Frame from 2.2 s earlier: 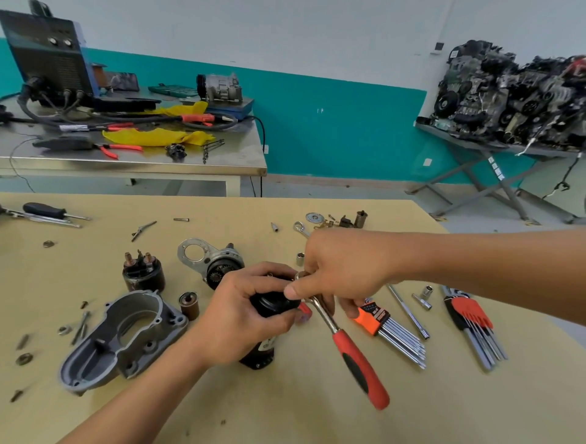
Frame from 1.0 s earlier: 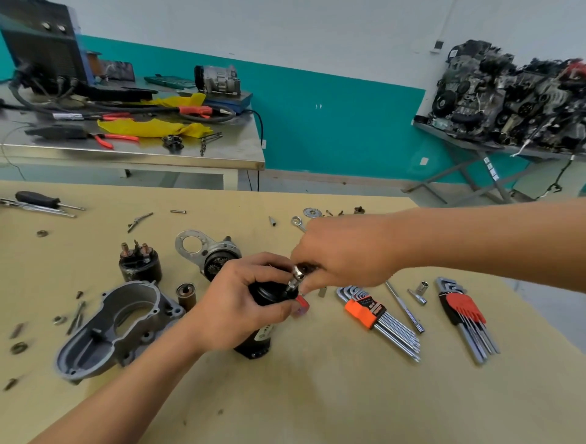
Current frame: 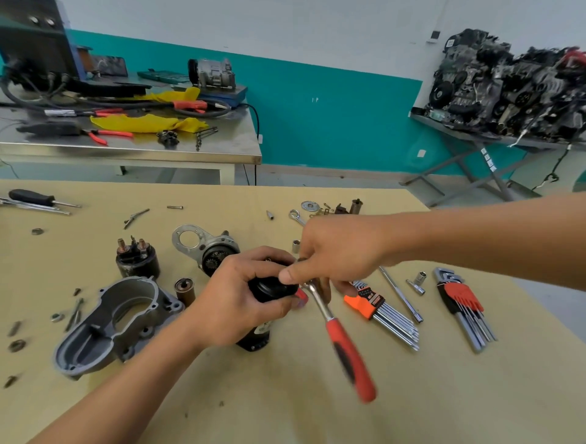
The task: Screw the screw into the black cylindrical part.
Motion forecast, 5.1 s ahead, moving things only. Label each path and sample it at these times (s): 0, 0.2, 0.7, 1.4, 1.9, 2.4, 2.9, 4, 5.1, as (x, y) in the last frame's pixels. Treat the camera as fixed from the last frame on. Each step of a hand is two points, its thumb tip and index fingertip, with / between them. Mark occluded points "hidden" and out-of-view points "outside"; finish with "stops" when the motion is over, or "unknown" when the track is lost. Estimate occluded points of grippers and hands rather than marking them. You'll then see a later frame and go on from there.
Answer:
black cylindrical motor body: (262, 309) (260, 307) (261, 307) (261, 308) (259, 307) (259, 305) (259, 298) (257, 309) (248, 305)
red-handled ratchet wrench: (333, 326) (300, 267) (342, 284) (281, 236) (298, 265) (299, 263) (298, 264) (305, 297) (328, 323)
left hand: (300, 300)/(305, 284) (298, 296)/(303, 280) (299, 297)/(299, 274) (300, 298)/(297, 282) (297, 299)/(297, 280) (293, 301)/(291, 267) (292, 306)/(279, 254) (285, 327)/(279, 292) (292, 314)/(276, 285)
right hand: (280, 274)/(320, 283) (290, 284)/(305, 264) (293, 278)/(325, 266) (299, 253)/(286, 254) (296, 263)/(303, 253) (296, 267)/(310, 258) (294, 266)/(301, 254) (305, 297)/(302, 282) (296, 301)/(295, 298)

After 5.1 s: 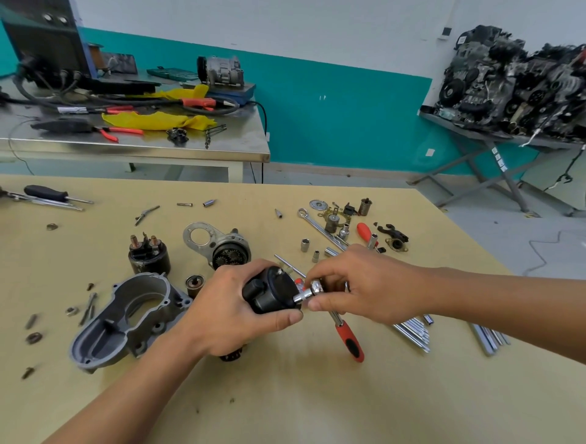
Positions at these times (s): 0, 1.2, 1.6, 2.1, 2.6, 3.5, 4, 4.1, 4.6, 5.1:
black cylindrical motor body: (259, 303) (264, 302) (261, 300) (261, 304) (256, 300) (227, 302) (221, 301) (220, 302) (215, 305) (225, 304)
red-handled ratchet wrench: (339, 322) (315, 307) (320, 321) (278, 257) (316, 340) (268, 241) (205, 237) (197, 239) (196, 224) (187, 231)
left hand: (304, 313)/(286, 284) (303, 299)/(300, 281) (295, 295)/(294, 283) (311, 306)/(297, 286) (300, 311)/(284, 264) (267, 302)/(257, 265) (256, 296)/(247, 259) (254, 296)/(244, 259) (250, 289)/(239, 262) (240, 273)/(238, 261)
right hand: (307, 300)/(305, 297) (299, 260)/(304, 280) (321, 292)/(289, 270) (286, 276)/(318, 294) (304, 305)/(305, 286) (262, 250)/(279, 261) (212, 249)/(235, 263) (205, 250)/(230, 263) (204, 235)/(223, 253) (200, 241)/(219, 255)

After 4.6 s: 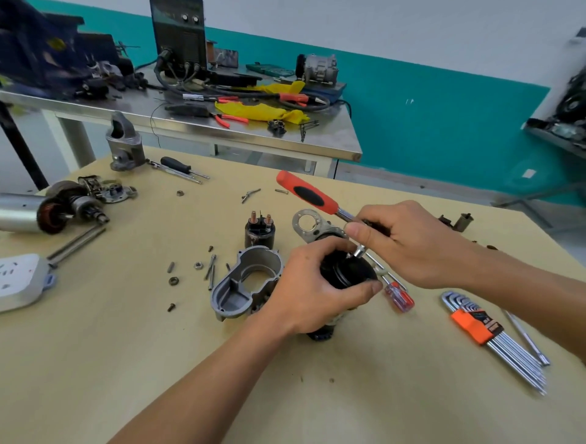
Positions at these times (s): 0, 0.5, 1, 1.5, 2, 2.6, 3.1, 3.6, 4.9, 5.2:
black cylindrical motor body: (339, 287) (346, 289) (348, 291) (344, 291) (346, 292) (343, 291) (342, 290) (342, 292) (346, 290) (356, 296)
red-handled ratchet wrench: (336, 210) (323, 214) (358, 211) (393, 233) (368, 237) (366, 216) (368, 239) (407, 286) (363, 215) (426, 309)
left hand: (378, 280)/(364, 253) (365, 263)/(362, 252) (356, 253)/(362, 243) (354, 253)/(364, 250) (359, 247)/(367, 251) (359, 249)/(367, 249) (362, 248)/(363, 252) (363, 244)/(365, 253) (373, 312)/(371, 256) (387, 316)/(390, 266)
right hand: (348, 221)/(350, 241) (337, 225)/(344, 242) (349, 212)/(378, 234) (372, 254)/(354, 236) (364, 245)/(362, 237) (371, 241)/(355, 237) (358, 253)/(365, 249) (350, 248)/(371, 256) (369, 253)/(355, 239) (371, 260)/(417, 271)

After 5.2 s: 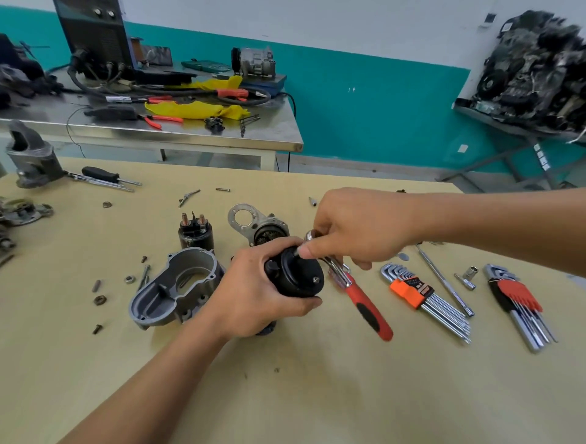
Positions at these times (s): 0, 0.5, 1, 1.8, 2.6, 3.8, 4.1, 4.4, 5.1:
black cylindrical motor body: (287, 284) (294, 283) (296, 282) (305, 288) (301, 286) stops
red-handled ratchet wrench: (351, 285) (357, 284) (357, 281) (360, 310) (331, 252) (338, 300) (355, 267) (351, 298) (325, 299)
left hand: (318, 298)/(316, 249) (331, 299)/(319, 247) (331, 300)/(318, 251) (338, 309)/(333, 254) (336, 304)/(326, 254) (332, 299)/(322, 253) (331, 297)/(317, 254) (332, 299)/(318, 252) (335, 302)/(324, 257)
right hand: (296, 246)/(341, 250) (309, 250)/(345, 255) (311, 251)/(342, 252) (319, 253)/(341, 269) (322, 261)/(330, 246) (311, 227)/(317, 247) (344, 247)/(298, 246) (339, 260)/(314, 233) (321, 268)/(324, 254)

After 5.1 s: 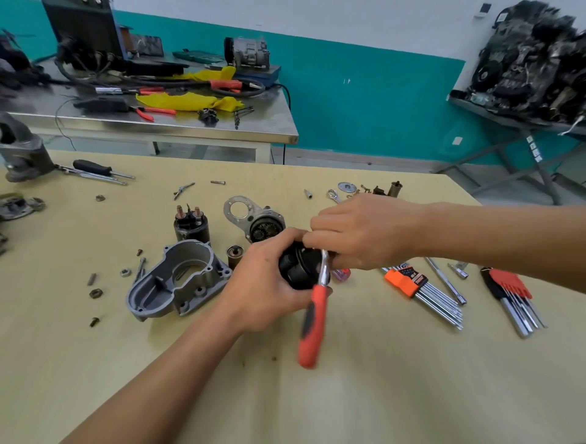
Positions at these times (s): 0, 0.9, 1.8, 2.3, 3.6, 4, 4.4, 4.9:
black cylindrical motor body: (294, 273) (300, 272) (308, 275) (317, 281) (315, 276) (284, 261) (236, 145) (224, 181)
red-handled ratchet wrench: (320, 288) (303, 202) (317, 216) (362, 274) (355, 216) (302, 169) (294, 199) (291, 201)
left hand: (330, 291)/(320, 247) (335, 293)/(317, 241) (341, 299)/(320, 252) (346, 300)/(328, 276) (349, 297)/(328, 261) (323, 278)/(295, 227) (265, 97)/(239, 76) (246, 166)/(220, 155)
right hand: (317, 258)/(319, 244) (297, 220)/(337, 242) (303, 225)/(338, 254) (328, 240)/(350, 253) (323, 209)/(354, 240) (306, 186)/(320, 196) (294, 206)/(305, 210) (295, 217)/(305, 214)

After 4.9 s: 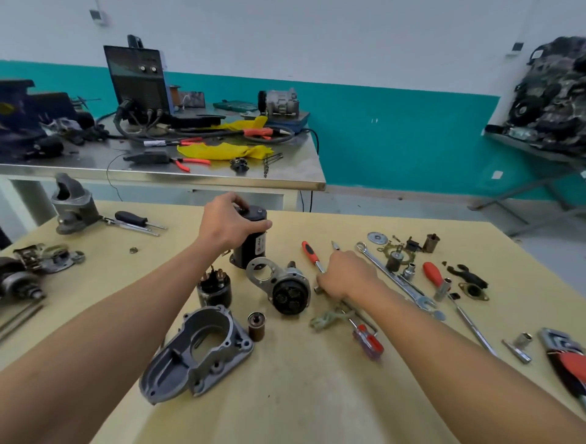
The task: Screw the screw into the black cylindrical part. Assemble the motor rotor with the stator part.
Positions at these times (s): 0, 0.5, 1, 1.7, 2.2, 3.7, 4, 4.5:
red-handled ratchet wrench: (317, 262) (317, 274) stops
black solenoid with copper terminals: (214, 289) (214, 289) (214, 289) (253, 268) (287, 250) (347, 325) (331, 316) (327, 324)
grey cast metal housing: (197, 353) (197, 353) (197, 353) (196, 352) (205, 356) (183, 342) stops
gear assembly with metal ring plate: (282, 286) (282, 286) (282, 286) (282, 286) (282, 286) (322, 355) (320, 357) (310, 366)
left hand: (272, 223)/(247, 212) (258, 240)/(244, 208) (216, 239)/(196, 219) (214, 366)/(206, 306) (213, 373)/(216, 305) (317, 282)/(309, 315) (313, 276)/(301, 319) (305, 312)/(320, 328)
right hand: (321, 274)/(332, 271) (276, 242)/(281, 221) (268, 258)/(270, 238) (203, 287)/(210, 265) (259, 234)/(279, 230) (321, 349)/(334, 299) (310, 339)/(311, 303) (295, 355)/(302, 317)

